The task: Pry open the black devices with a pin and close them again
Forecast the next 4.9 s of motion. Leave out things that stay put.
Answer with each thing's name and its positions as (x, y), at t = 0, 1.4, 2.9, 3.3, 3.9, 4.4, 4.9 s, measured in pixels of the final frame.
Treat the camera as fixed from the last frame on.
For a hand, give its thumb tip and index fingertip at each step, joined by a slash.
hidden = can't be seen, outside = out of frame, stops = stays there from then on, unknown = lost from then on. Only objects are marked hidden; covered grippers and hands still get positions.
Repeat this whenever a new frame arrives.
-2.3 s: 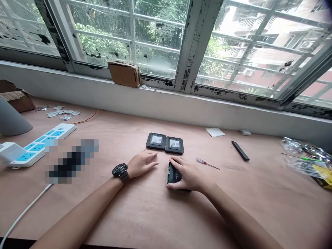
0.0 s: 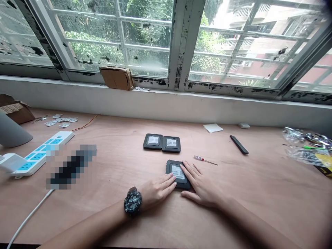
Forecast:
black box device with label: (178, 174) (178, 175) (178, 175) (178, 177) (169, 175) (129, 150) (142, 139)
black box device with label: (172, 144) (172, 144) (172, 144) (172, 144) (172, 144) (171, 144) (179, 159)
small red-handled screwdriver: (204, 160) (189, 158) (173, 157) (206, 153) (200, 157) (204, 157) (204, 157)
left hand: (170, 190)/(177, 185) (163, 179)/(166, 163) (157, 167)/(160, 162) (157, 178)/(172, 170) (182, 191)/(183, 170) (137, 158)/(138, 147) (150, 148)/(153, 140)
right hand: (183, 195)/(181, 166) (196, 151)/(191, 149) (179, 152)/(181, 152) (202, 154)/(205, 153) (196, 159)/(194, 153) (179, 155)/(175, 149) (183, 174)/(176, 164)

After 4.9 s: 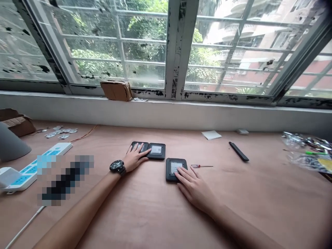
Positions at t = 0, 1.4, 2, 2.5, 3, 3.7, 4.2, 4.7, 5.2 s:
black box device with label: (139, 149) (153, 150) stops
black box device with label: (176, 169) (184, 186) (184, 185) (184, 186) (184, 186) (184, 186) (184, 186) (185, 186) (179, 183)
black box device with label: (157, 151) (172, 152) stops
small red-handled screwdriver: (200, 166) (205, 160) (196, 168) (195, 168) (179, 168) (198, 159) (210, 165) stops
left hand: (148, 158)/(151, 150) (173, 196)/(184, 192) (167, 196)/(179, 185) (158, 182)/(170, 174) (160, 174)/(165, 172) (159, 174)/(164, 171) (160, 174)/(165, 170) (180, 211)/(178, 169) (174, 198)/(174, 165)
right hand: (181, 185)/(173, 174) (201, 162)/(200, 159) (201, 168)/(197, 164) (200, 162)/(193, 158) (183, 160)/(180, 161) (195, 163)/(192, 159) (199, 167)/(195, 165) (189, 180)/(186, 170) (177, 177)/(186, 170)

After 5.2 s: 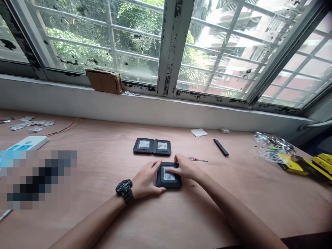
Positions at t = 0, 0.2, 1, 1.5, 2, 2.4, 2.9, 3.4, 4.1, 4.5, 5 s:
black box device with label: (169, 176) (168, 175) (168, 176) (146, 177) (144, 178) (151, 177) (150, 177) (164, 175) (160, 177) stops
black device cover: (170, 174) (168, 174) (169, 174) (176, 161) (178, 172) (175, 174) (175, 174) (198, 167) (161, 175) stops
left hand: (164, 190)/(165, 159) (162, 190)/(164, 158) (163, 192)/(162, 156) (145, 198)/(135, 165) (140, 192)/(137, 166) (145, 191)/(144, 166) (134, 194)/(137, 170) (150, 193)/(154, 161) (139, 166)/(142, 160) stops
right hand: (167, 170)/(175, 164) (163, 170)/(172, 163) (163, 168)/(171, 164) (171, 160)/(177, 157) (190, 172)/(186, 175) (190, 173)/(185, 178) (186, 191)/(182, 160) (205, 161)/(198, 148) (153, 190)/(150, 161) (152, 191)/(150, 163) (150, 193)/(149, 165)

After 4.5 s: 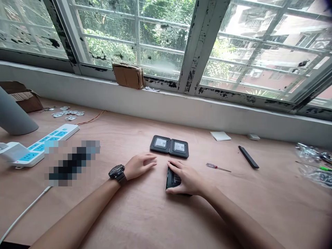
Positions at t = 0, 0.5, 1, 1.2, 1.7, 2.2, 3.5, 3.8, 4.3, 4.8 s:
black box device with label: (177, 180) (176, 181) (176, 181) (176, 180) (181, 180) (181, 178) (184, 183) stops
small red-handled screwdriver: (217, 167) (217, 167) (217, 167) (217, 167) (217, 167) (217, 167) (218, 160) (199, 168) (196, 168) (180, 165)
left hand: (156, 164)/(158, 159) (156, 164)/(158, 159) (156, 164)/(158, 159) (156, 164)/(158, 159) (156, 165)/(159, 161) (173, 196)/(180, 188) (172, 191)/(177, 172) (167, 179)/(170, 166) (162, 172)/(165, 166) (160, 168)/(163, 165)
right hand: (168, 194)/(167, 163) (167, 196)/(166, 165) (167, 196)/(166, 166) (168, 197)/(165, 166) (186, 202)/(182, 164) (185, 199)/(187, 166) (215, 160)/(213, 157) (207, 164)/(203, 159) (200, 164)/(197, 162) (183, 157)/(184, 158)

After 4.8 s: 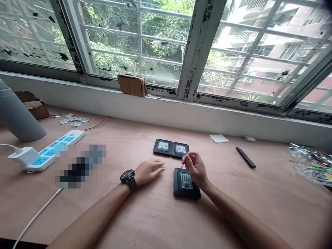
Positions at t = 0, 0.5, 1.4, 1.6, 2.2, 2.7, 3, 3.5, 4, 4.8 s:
black box device with label: (163, 147) (163, 147) (163, 147) (163, 147) (163, 147) (168, 146) (178, 148) stops
black box device with label: (187, 183) (187, 183) (182, 183) (163, 175) (143, 146) (152, 143) (162, 144) stops
black box device with label: (181, 150) (181, 150) (181, 150) (181, 150) (181, 150) (188, 166) (189, 173) (191, 173) (190, 180) (191, 182)
small red-handled screwdriver: (183, 165) (191, 163) (210, 168) (210, 168) (219, 170) (219, 170) (219, 170) (210, 168) (215, 165) (203, 166)
left hand: (164, 169)/(167, 167) (164, 169)/(167, 167) (191, 209)/(198, 185) (172, 193)/(176, 173) (153, 161)/(152, 141) (160, 153)/(162, 144) (170, 156)/(171, 146) (188, 190)/(188, 175) (173, 177)/(182, 175) (182, 195)/(186, 187)
right hand: (186, 157)/(186, 158) (195, 157)/(196, 157) (205, 169)/(203, 170) (206, 169)/(204, 170) (181, 164)/(186, 143) (190, 180)/(188, 159) (198, 181)/(194, 162) (206, 169)/(204, 169) (217, 160)/(214, 156) (210, 162)/(201, 156)

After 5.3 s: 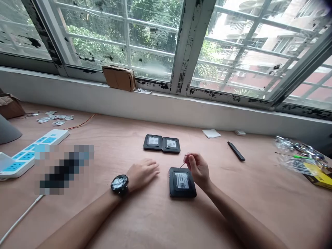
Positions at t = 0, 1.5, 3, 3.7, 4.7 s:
black box device with label: (182, 183) (182, 183) (181, 184) (178, 186) (164, 177)
small red-handled screwdriver: (185, 163) (209, 161) stops
black device cover: hidden hidden (182, 182) (184, 182) (190, 180)
left hand: (159, 172)/(161, 168) (166, 171)/(163, 150) (175, 202)/(175, 162) (175, 203)/(172, 163) (159, 191)/(158, 173)
right hand: (191, 157)/(187, 157) (195, 166)/(192, 164) (178, 178)/(187, 172) (183, 179)/(188, 173) (205, 182)/(198, 184)

